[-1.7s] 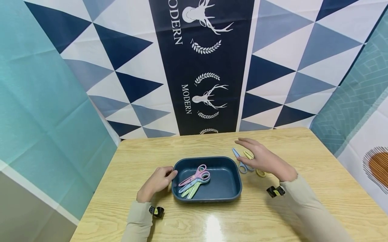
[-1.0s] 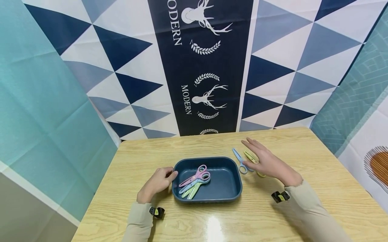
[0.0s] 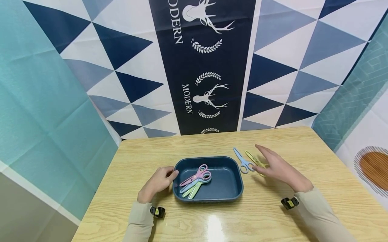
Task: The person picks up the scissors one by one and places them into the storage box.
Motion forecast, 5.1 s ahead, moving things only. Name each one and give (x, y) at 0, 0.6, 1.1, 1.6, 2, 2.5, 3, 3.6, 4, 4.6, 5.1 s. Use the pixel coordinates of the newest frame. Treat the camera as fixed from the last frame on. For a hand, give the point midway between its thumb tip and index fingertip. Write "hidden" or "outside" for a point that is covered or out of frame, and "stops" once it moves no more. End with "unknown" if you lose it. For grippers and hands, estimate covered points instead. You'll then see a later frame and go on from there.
right hand: (260, 155) (267, 159) (269, 165) (271, 169) stops

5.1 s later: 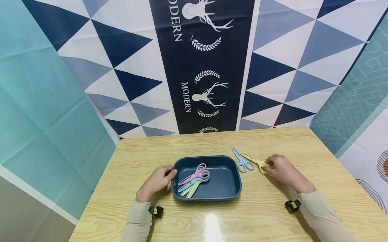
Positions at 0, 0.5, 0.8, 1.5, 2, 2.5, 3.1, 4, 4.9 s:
yellow craft scissors: (257, 162) (257, 159) (257, 157) (254, 152) (251, 151) (245, 151) (240, 149) (235, 149) (230, 150)
right hand: (271, 166) (271, 163) (271, 160) (269, 156) (265, 154) (260, 153) (255, 152) (249, 151) (245, 152)

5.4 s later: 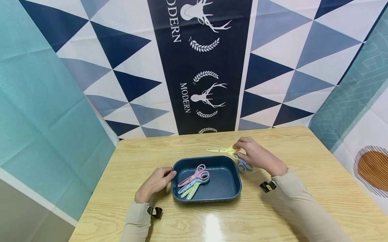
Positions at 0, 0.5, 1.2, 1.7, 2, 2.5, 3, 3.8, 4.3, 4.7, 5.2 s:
yellow craft scissors: (226, 151) (221, 152) (213, 153) (207, 154) (205, 155) (202, 156) (200, 158) (199, 161) (196, 163) (195, 166) (195, 171)
right hand: (240, 152) (235, 152) (227, 152) (221, 153) (219, 154) (217, 155) (214, 157) (212, 160) (209, 162) (208, 164) (207, 168)

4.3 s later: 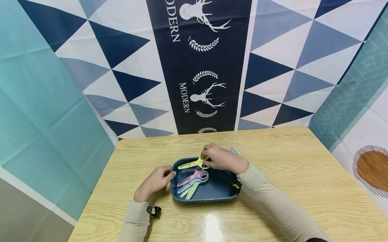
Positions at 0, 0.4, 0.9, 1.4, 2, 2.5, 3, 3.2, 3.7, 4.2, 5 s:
yellow craft scissors: (195, 163) (194, 166) (194, 171) stops
right hand: (209, 162) (207, 164) (207, 168) (206, 169) (206, 165) (208, 156) (213, 151) (215, 150) (223, 146) (233, 143) (246, 147)

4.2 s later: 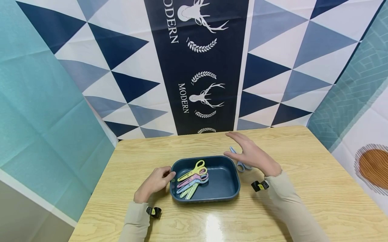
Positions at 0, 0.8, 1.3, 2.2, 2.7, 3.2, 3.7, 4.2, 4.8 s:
right hand: (232, 143) (245, 146) (248, 152) (249, 156) (248, 158) (248, 160) (248, 161) (248, 163) (249, 167)

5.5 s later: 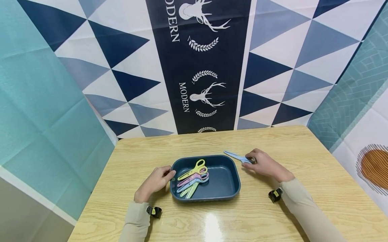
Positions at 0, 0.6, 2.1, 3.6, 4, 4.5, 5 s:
light blue craft scissors: (241, 158) (241, 157) (241, 157) (242, 156) (242, 153) (242, 152) (241, 149)
right hand: (250, 161) (253, 158) (253, 158) (254, 156) (255, 154) (255, 153) (254, 150)

